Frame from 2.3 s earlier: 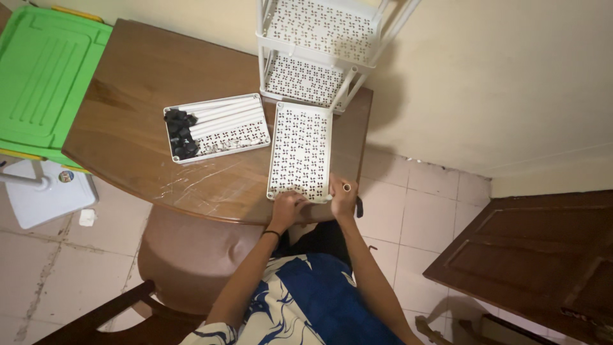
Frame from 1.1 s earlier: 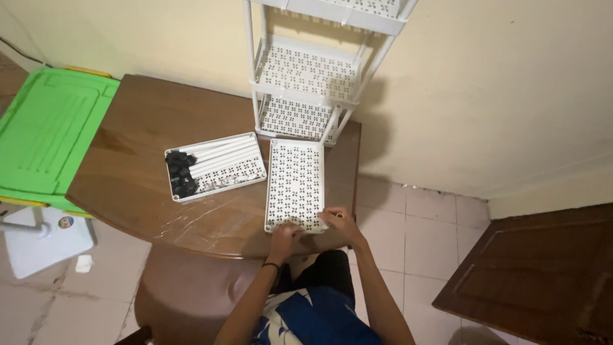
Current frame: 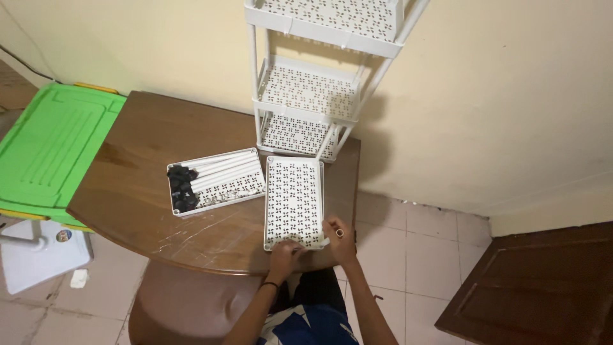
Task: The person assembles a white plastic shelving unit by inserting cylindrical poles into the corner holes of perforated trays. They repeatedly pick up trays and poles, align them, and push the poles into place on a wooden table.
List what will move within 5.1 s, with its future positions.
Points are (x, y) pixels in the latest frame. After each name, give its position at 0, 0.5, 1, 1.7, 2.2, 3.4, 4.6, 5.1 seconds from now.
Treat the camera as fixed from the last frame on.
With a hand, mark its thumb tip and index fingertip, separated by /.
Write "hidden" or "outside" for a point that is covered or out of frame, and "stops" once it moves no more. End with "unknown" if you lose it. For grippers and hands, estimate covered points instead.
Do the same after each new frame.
left hand: (304, 249)/(301, 248) (306, 247)/(303, 247) (306, 247)/(302, 246) (306, 250)/(304, 249) (308, 249)/(305, 247) (312, 248)/(310, 248) (296, 242)/(294, 237) (297, 243)/(296, 240)
right hand: (323, 223)/(324, 229) (324, 220)/(326, 231) (330, 216)/(328, 228) (323, 222)/(328, 237) (332, 216)/(328, 232) (342, 236)/(340, 226) (336, 215)/(334, 232) (330, 221)/(329, 237)

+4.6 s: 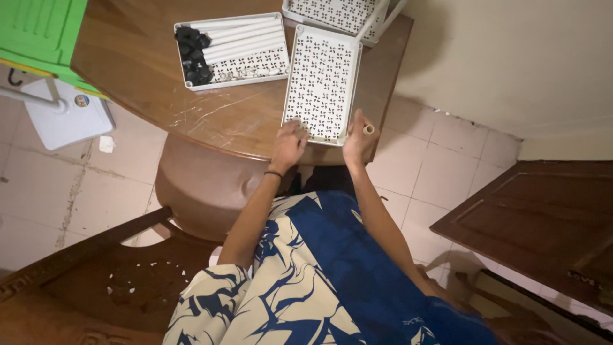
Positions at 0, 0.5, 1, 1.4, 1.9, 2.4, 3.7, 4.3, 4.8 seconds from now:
white perforated tray: (322, 84) (324, 85) (326, 85) (328, 87) (333, 97) (343, 104) (253, 123) (237, 120) (240, 125)
white plastic pole: (358, 134) (354, 138) (363, 136) (366, 136) (385, 145) (424, 120) (155, 106) (133, 100) (136, 103)
left hand: (307, 137)/(305, 132) (309, 138)/(307, 135) (295, 126)/(286, 111) (296, 124)/(293, 112) (310, 144)/(306, 124) (305, 122)/(293, 101) (212, 146)/(210, 146) (205, 141)/(196, 141) (210, 142)/(181, 121)
right hand: (359, 113)/(353, 132) (352, 119)/(346, 137) (351, 130)/(360, 128) (344, 135)/(350, 130) (338, 146)/(359, 139) (367, 143)/(375, 129) (294, 110)/(298, 89) (252, 93)/(257, 93) (231, 56)/(224, 49)

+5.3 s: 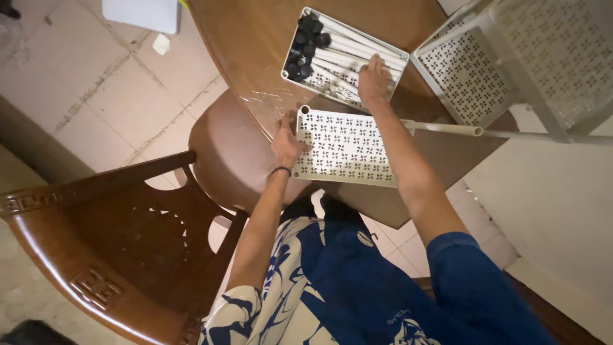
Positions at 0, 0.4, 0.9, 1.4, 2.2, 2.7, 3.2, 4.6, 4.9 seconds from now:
white perforated tray: (347, 147) (352, 144) (400, 162) (442, 170) (463, 185) (462, 181) (459, 181) (452, 172) (473, 191)
white plastic pole: (304, 112) (304, 112) (362, 150) (412, 172) (452, 203) (452, 203) (452, 203) (452, 203) (464, 194)
white plastic pole: (351, 63) (355, 65) (432, 205) (454, 268) (453, 271) (474, 284) (459, 277) (453, 257) (453, 256)
left hand: (311, 149)/(288, 111) (311, 147)/(301, 130) (357, 173)/(345, 174) (393, 195)/(389, 184) (408, 231)/(419, 224) (408, 227)/(414, 222) (402, 223)/(417, 221) (391, 226)/(414, 211) (413, 240)/(429, 228)
right hand: (365, 75)/(368, 68) (366, 81)/(375, 72) (417, 189)/(417, 187) (458, 264)/(450, 255) (453, 270)/(451, 263) (471, 297)/(479, 279) (460, 283)/(462, 272) (460, 244)/(450, 240) (457, 239)/(448, 235)

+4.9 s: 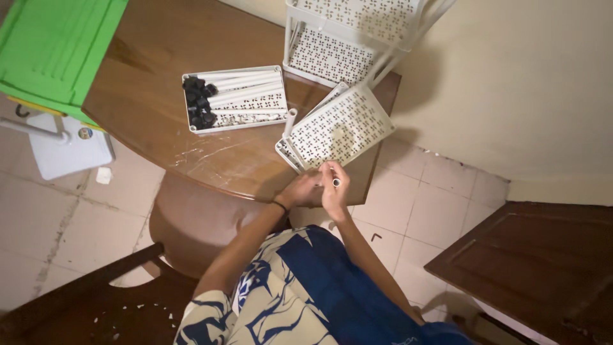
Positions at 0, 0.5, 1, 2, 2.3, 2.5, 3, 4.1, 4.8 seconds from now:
white perforated tray: (338, 130) (346, 141) (335, 130) (326, 132) (329, 132) (331, 132) (330, 133) (326, 128) (324, 127)
white plastic pole: (289, 126) (295, 116) (280, 131) (265, 138) stops
white plastic pole: (330, 180) (324, 179) (329, 183) (315, 187) (315, 187) (315, 187) (315, 187) (310, 182) (312, 175)
left hand: (324, 194)/(328, 177) (337, 180)/(336, 176) (338, 184)/(334, 182) (309, 192)/(309, 182) (311, 192)/(312, 182) (313, 192)/(313, 182) (317, 193)/(313, 184) (305, 188)/(305, 178) (307, 186)/(307, 173)
right hand: (323, 165)/(319, 167) (361, 166)/(369, 163) (348, 149)/(357, 146) (340, 154)/(340, 157) (343, 153)/(344, 155) (345, 153)/(345, 155) (346, 157)/(346, 158) (292, 183)/(307, 190) (293, 175)/(302, 176)

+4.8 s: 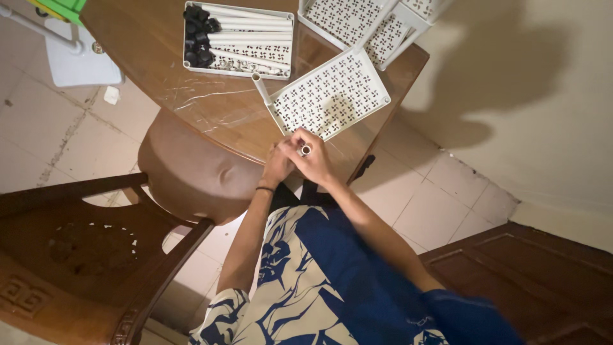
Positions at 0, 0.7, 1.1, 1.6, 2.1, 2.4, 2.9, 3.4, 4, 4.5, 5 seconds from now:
white plastic pole: (304, 149) (301, 157) (303, 158) (305, 154) (301, 160) (302, 164) (294, 163) (292, 160) (291, 161) (294, 156) (290, 150)
left hand: (297, 157)/(300, 144) (311, 159)/(308, 160) (322, 151)/(308, 164) (322, 145)/(310, 162) (318, 161)/(311, 159) (312, 158)/(308, 166) (299, 155)/(300, 168) (300, 153)/(302, 159) (292, 156)/(299, 165) (298, 145)/(299, 159) (292, 140)/(299, 152)
right hand: (284, 145)/(293, 148) (345, 124)/(368, 119) (342, 121)/(340, 123) (342, 123)/(339, 124) (343, 121)/(337, 124) (342, 124)/(339, 126) (344, 124)/(341, 126) (343, 122)/(339, 125) (340, 122)/(339, 124) (339, 118)/(338, 118) (338, 117)/(336, 118)

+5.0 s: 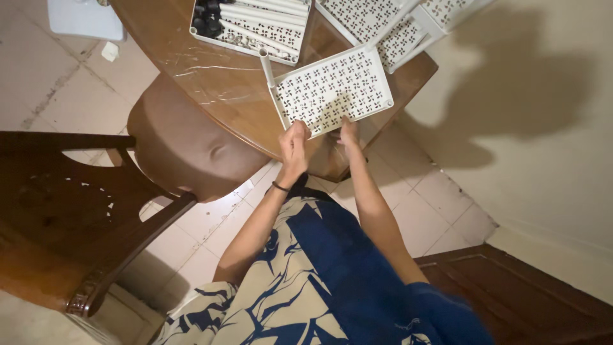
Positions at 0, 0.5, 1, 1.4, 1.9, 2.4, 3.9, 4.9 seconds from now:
white plastic pole: (295, 137) (296, 143) (305, 140) (306, 152) (301, 141) (303, 140) (308, 139) (304, 144)
left hand: (299, 127)/(303, 140) (306, 137)/(300, 149) (313, 138)/(312, 140) (316, 139)/(309, 154) (318, 132)/(311, 148) (313, 135)/(310, 142) (312, 134)/(319, 140) (319, 135)/(311, 153)

